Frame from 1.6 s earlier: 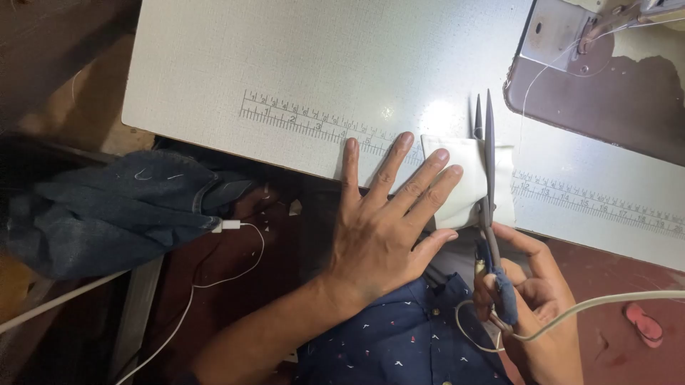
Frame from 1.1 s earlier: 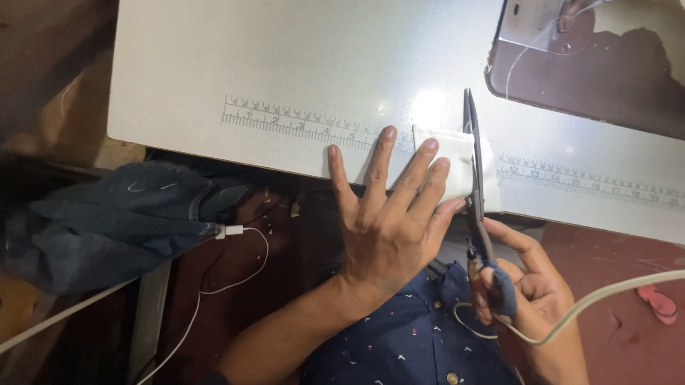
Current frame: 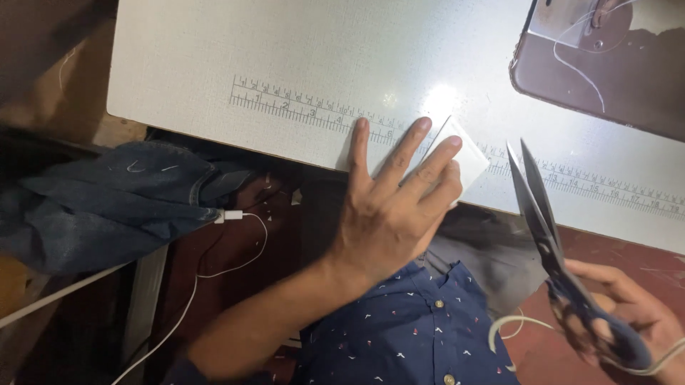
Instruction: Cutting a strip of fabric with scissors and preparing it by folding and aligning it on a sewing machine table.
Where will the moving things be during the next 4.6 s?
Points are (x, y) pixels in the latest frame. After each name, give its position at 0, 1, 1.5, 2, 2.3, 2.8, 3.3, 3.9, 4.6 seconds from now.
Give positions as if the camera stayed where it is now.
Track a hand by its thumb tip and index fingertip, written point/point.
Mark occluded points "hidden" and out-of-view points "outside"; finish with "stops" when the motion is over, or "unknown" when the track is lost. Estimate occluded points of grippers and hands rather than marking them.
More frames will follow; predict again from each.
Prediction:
large tailor's scissors with wrapped handles: (554, 262) (549, 263) (619, 256) outside outside stops
wide cream fabric collar strip: (458, 163) (459, 163) (443, 73) (459, 77) (494, 120) (465, 33) (445, 51) (438, 62) (462, 80)
left hand: (451, 182)/(456, 172) (457, 208)/(453, 165) outside (460, 118)/(465, 11) (513, 91)/(512, 68) outside outside/(338, 1) outside/(333, 20) outside

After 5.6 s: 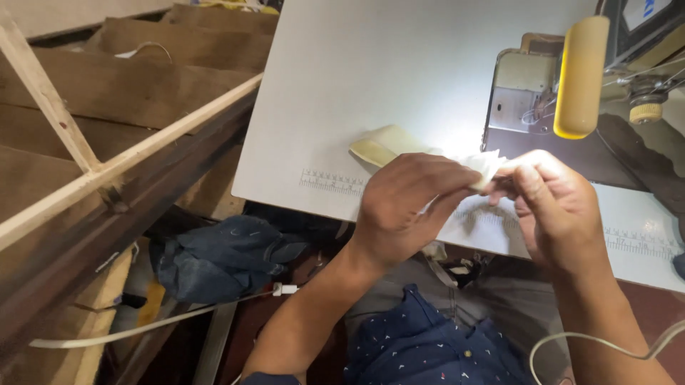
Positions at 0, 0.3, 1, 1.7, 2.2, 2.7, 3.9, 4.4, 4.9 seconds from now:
wide cream fabric collar strip: (428, 153) (471, 205) (461, 197) (442, 201) (425, 197) (423, 168) (426, 153) stops
left hand: (476, 187)/(476, 176) (483, 173)/(467, 153) (448, 166)/(444, 152) (427, 169)/(425, 155) (410, 165)/(408, 149) (405, 215)/(398, 198) (426, 230)/(417, 218) (422, 229)/(418, 220) (419, 230)/(417, 218)
right hand: (514, 169)/(506, 173) (498, 182)/(506, 169) (490, 174)/(494, 168) (474, 175)/(481, 170) (453, 172)/(459, 166) (456, 193)/(442, 200) (457, 226)/(449, 211) (458, 218)/(450, 208) (459, 225)/(450, 211)

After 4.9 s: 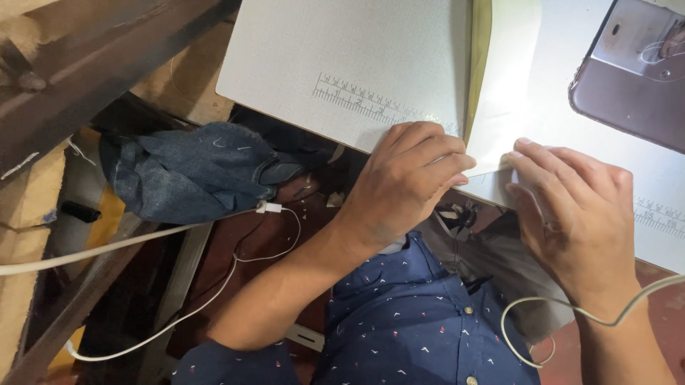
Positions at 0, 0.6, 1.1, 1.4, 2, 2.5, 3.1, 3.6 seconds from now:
right hand: (514, 180)/(511, 161) (522, 192)/(509, 168) (511, 178)/(505, 165) (503, 177)/(504, 166) (502, 198)/(488, 180) (497, 198)/(487, 179) (500, 190)/(491, 168) (506, 188)/(490, 168)

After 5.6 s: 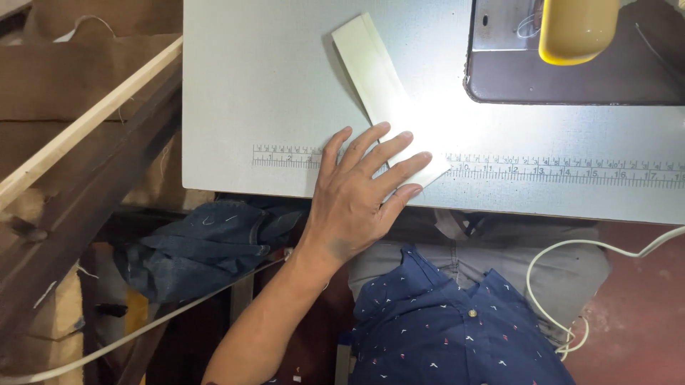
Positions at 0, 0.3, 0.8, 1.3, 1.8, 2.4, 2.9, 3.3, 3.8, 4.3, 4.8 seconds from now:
large tailor's scissors with wrapped handles: hidden hidden (527, 251) (520, 248) (528, 252) (543, 256) (526, 244) (596, 213) (622, 198) outside outside
wide cream fabric collar strip: (387, 98) (379, 102) (378, 115) (377, 113) (379, 117) (378, 117) (377, 117) (379, 116) (383, 117) (386, 121) (371, 151)
left hand: (417, 185)/(425, 158) (415, 191)/(421, 164) (416, 202)/(418, 174) (416, 202)/(415, 171) (413, 200)/(413, 171) (413, 200)/(411, 169) (412, 200)/(410, 169) (423, 221)/(414, 173) (406, 197)/(421, 180) (403, 185)/(395, 166) (377, 183)/(365, 162)

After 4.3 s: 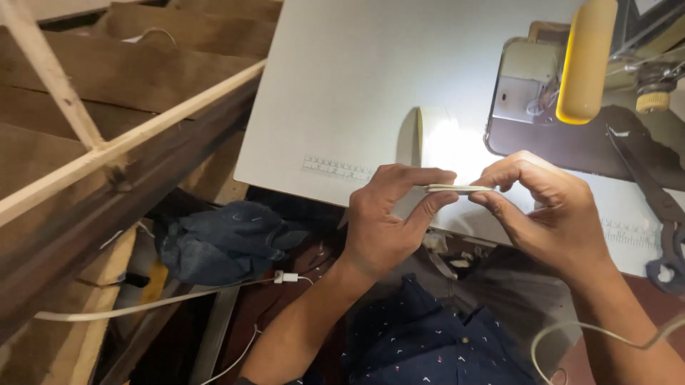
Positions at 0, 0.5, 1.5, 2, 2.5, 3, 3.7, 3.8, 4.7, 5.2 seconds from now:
large tailor's scissors with wrapped handles: (657, 196) (657, 196) (657, 196) (657, 196) (657, 196) (657, 196) (657, 196) (657, 196) (657, 196) (682, 214)
wide cream fabric collar strip: (444, 150) (439, 164) (399, 144) (434, 150) (446, 166) (473, 163) (467, 164) (467, 164) (471, 198) (456, 211)
left hand: (453, 196)/(451, 180) (450, 181)/(445, 165) (302, 125)/(302, 121) (343, 146)/(345, 138) (454, 161)/(451, 121) (392, 159)/(387, 149) (387, 162)/(380, 156) (384, 162)/(379, 156) (499, 186)/(496, 184) (481, 190)/(483, 190)
right hand: (474, 192)/(483, 193) (480, 176)/(492, 177) (481, 161)/(485, 171) (510, 155)/(511, 156) (489, 161)/(489, 168) (562, 157)/(570, 157) (555, 156)/(558, 157) (554, 156)/(557, 160) (508, 191)/(505, 189) (678, 288)/outside

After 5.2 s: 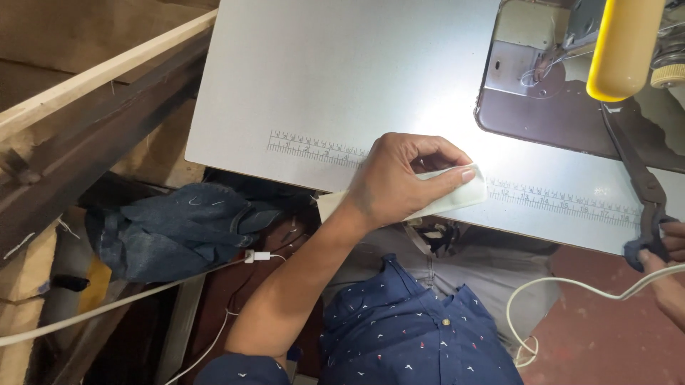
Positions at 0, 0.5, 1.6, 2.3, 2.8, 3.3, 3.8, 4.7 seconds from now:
large tailor's scissors with wrapped handles: (646, 186) (597, 209) (520, 210) (628, 160) stops
wide cream fabric collar strip: (444, 195) (431, 205) (433, 211) (473, 215) (465, 182) (425, 109) (439, 109) (426, 117)
left hand: (473, 172)/(475, 171) (465, 182)/(469, 179) (460, 191)/(468, 181) (493, 185)/(481, 168) (449, 201)/(444, 106) (374, 80)/(382, 98) (433, 88)/(429, 64) (425, 109)/(422, 52)
right hand: (635, 255)/(655, 239) (618, 275)/(634, 234) (557, 272)/(553, 234) (541, 216)/(549, 182) (517, 174)/(516, 170) (507, 208)/(506, 191) outside outside

